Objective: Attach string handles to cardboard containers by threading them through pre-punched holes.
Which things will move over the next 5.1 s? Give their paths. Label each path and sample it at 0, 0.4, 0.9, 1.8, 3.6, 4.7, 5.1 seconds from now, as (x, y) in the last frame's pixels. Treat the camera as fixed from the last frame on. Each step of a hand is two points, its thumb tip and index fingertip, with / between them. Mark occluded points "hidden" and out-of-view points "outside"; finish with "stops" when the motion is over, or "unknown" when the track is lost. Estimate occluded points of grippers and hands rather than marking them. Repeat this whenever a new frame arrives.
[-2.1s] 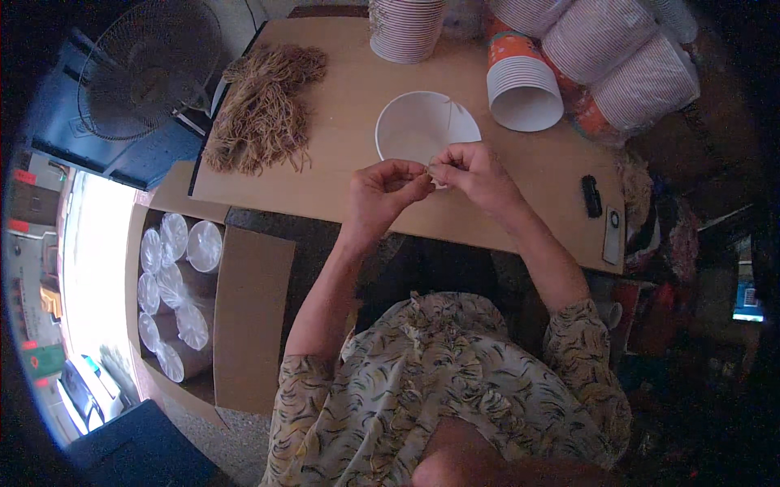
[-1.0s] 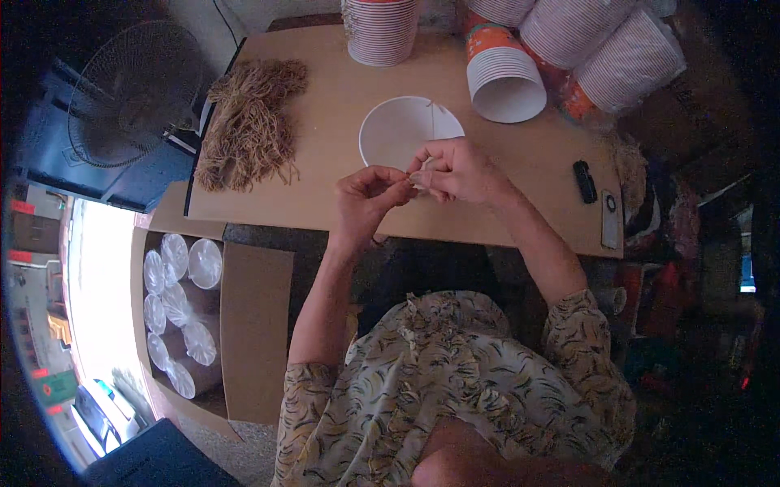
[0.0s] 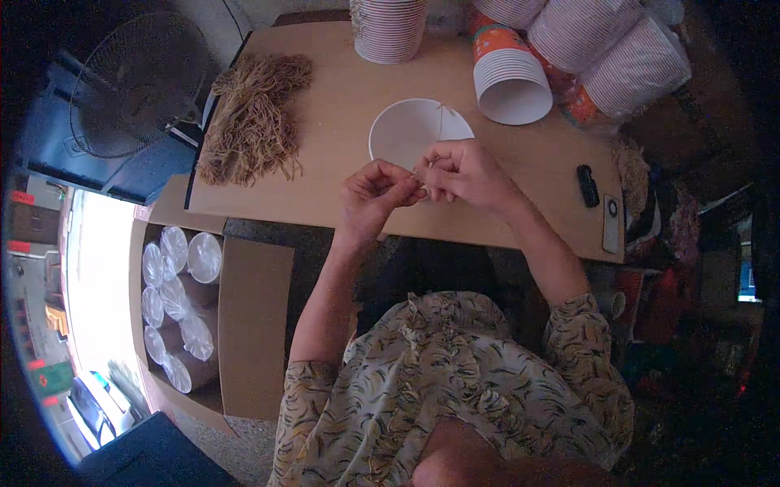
orange paper bucket with white interior: (419, 134) (419, 133) (419, 134) (422, 139) outside outside outside
left hand: (411, 180)/(408, 180) (408, 179)/(407, 176) (413, 179)/(416, 171) (419, 198)/(421, 190) outside (331, 2)/outside (421, 28)/(430, 33)
right hand: (423, 172)/(422, 177) (427, 167)/(426, 171) (430, 160)/(430, 165) (440, 185)/(439, 170) outside outside outside

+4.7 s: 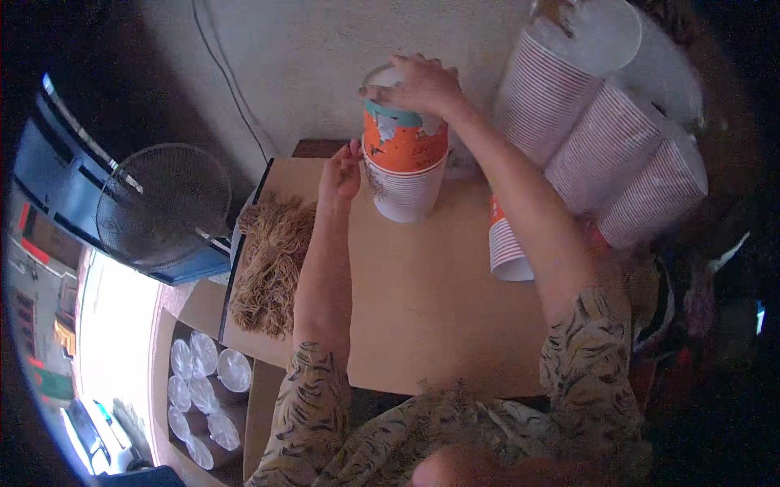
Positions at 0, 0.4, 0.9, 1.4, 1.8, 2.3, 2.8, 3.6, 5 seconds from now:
orange paper bucket with white interior: hidden hidden (594, 390) (544, 288) (548, 288) (559, 322) (518, 360) (465, 364) (459, 375)
left hand: (345, 145)/(353, 138) (428, 282)/(437, 278) (519, 468)/(525, 449) (481, 264)/(476, 255) (490, 272)/(492, 261) (509, 301)/(509, 285) (459, 336)/(464, 335) (431, 351)/(443, 336) (424, 368)/(435, 350)
right hand: (367, 100)/(399, 61) (526, 161)/(525, 146) (546, 257)/(553, 250) (542, 260)/(549, 260) (545, 272)/(553, 269) (559, 301)/(571, 281) (515, 384)/(533, 310) (450, 372)/(485, 319) (451, 387)/(458, 365)

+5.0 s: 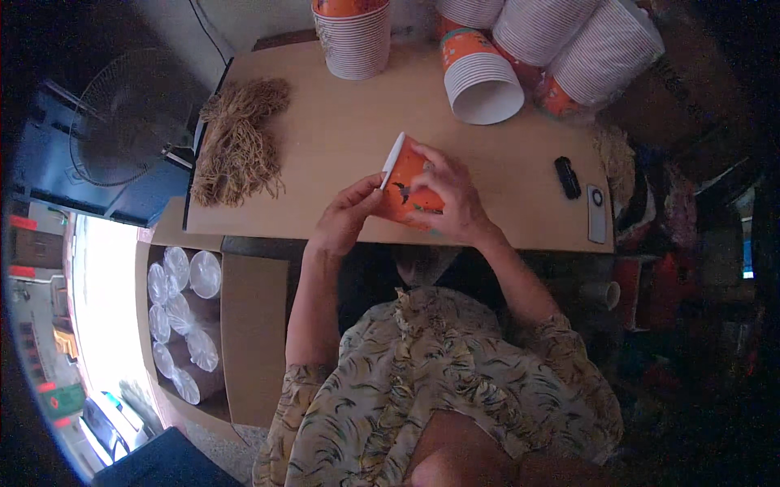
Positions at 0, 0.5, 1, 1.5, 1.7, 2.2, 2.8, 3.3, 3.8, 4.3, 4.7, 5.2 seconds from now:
orange paper bucket with white interior: (417, 184) (398, 164) (381, 161) (381, 161) (381, 161) (381, 161) (381, 161) (381, 161) (381, 161) (384, 189) stops
piece of jute string: hidden hidden hidden hidden (271, 190) (380, 242) (409, 242) (418, 237) (420, 214) (404, 222) stops
left hand: (381, 193)/(393, 177) (395, 213)/(409, 201) (278, 188)/(272, 182) (275, 188)/(271, 189) (283, 203)/(282, 201) (401, 279)/(400, 268) (398, 248)/(395, 249) (409, 237)/(409, 246) (369, 214)/(368, 199) (375, 247)/(382, 234) stops
right hand: (414, 216)/(417, 181) (408, 214)/(432, 168) (410, 225)/(420, 210) (399, 234)/(404, 230) (401, 236)/(404, 231) (397, 263)/(393, 261) (422, 239)/(424, 240) (426, 229)/(423, 227) (425, 211)/(425, 213) (407, 223)/(410, 225) stops

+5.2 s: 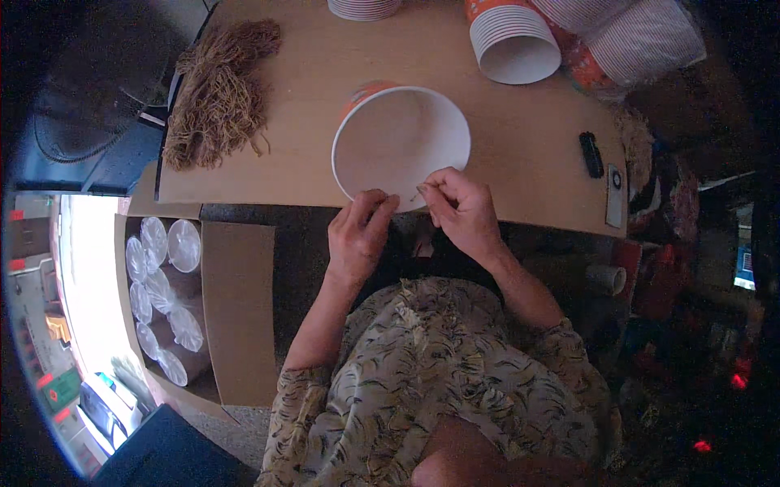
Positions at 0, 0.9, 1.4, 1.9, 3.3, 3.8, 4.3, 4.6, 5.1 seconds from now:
orange paper bucket with white interior: (401, 146) (406, 123) (394, 113) (399, 112) (395, 103) stops
piece of jute string: (419, 189) (419, 182) (438, 164) (420, 174) (456, 176) (456, 172) (457, 170) (438, 166) (428, 165)
left hand: (383, 219)/(395, 198) (388, 202)/(414, 182) (398, 175)/(415, 163) (400, 175)/(415, 162) (445, 166)/(437, 189) (439, 164)/(443, 180) (437, 178)/(443, 173) (428, 181)/(432, 170) (423, 180)/(421, 160)
right hand: (424, 191)/(429, 190) (423, 183)/(425, 178) (457, 168)/(457, 145) (423, 177)/(420, 178) (483, 161)/(472, 148) (475, 178)/(474, 171) (474, 160)/(465, 165) (450, 158)/(445, 161) (438, 161)/(440, 167)

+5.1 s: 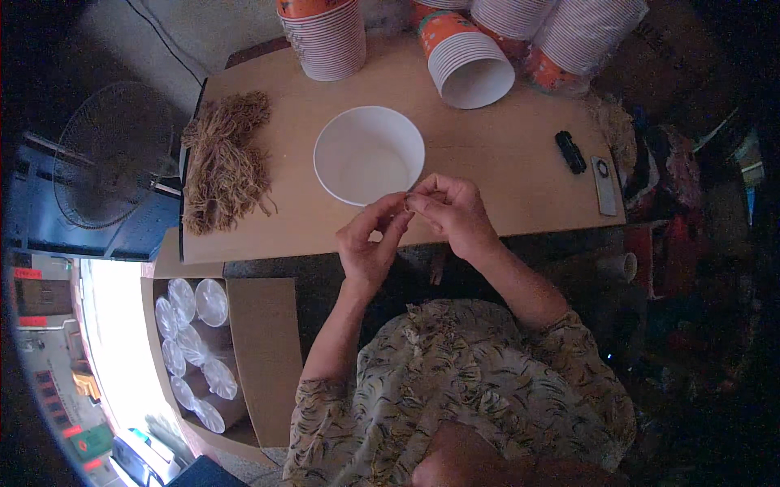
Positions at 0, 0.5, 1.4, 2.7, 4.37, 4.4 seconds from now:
right hand: (414, 197)/(417, 202) (416, 202)/(415, 208) (425, 210)/(422, 202) (420, 196)/(416, 198) stops

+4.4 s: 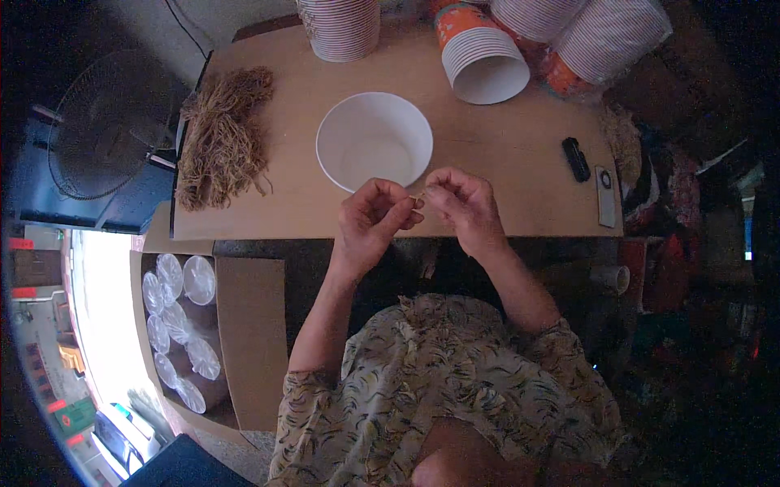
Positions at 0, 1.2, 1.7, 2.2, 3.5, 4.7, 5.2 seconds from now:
piece of jute string: (419, 197) (453, 196) (468, 201) (449, 209) (424, 231) (493, 213) (443, 227)
left hand: (408, 201)/(406, 199) (409, 206)/(411, 194) (387, 204)/(382, 183) (454, 268)/(453, 257) (427, 261)/(426, 255) (482, 213)/(483, 214) (410, 238)/(408, 237)
right hand: (429, 189)/(425, 191) (483, 191)/(482, 195) (533, 199)/(518, 184) (480, 236)/(471, 225) (447, 242)/(439, 226) (508, 207)/(503, 205) (469, 225)/(466, 221)

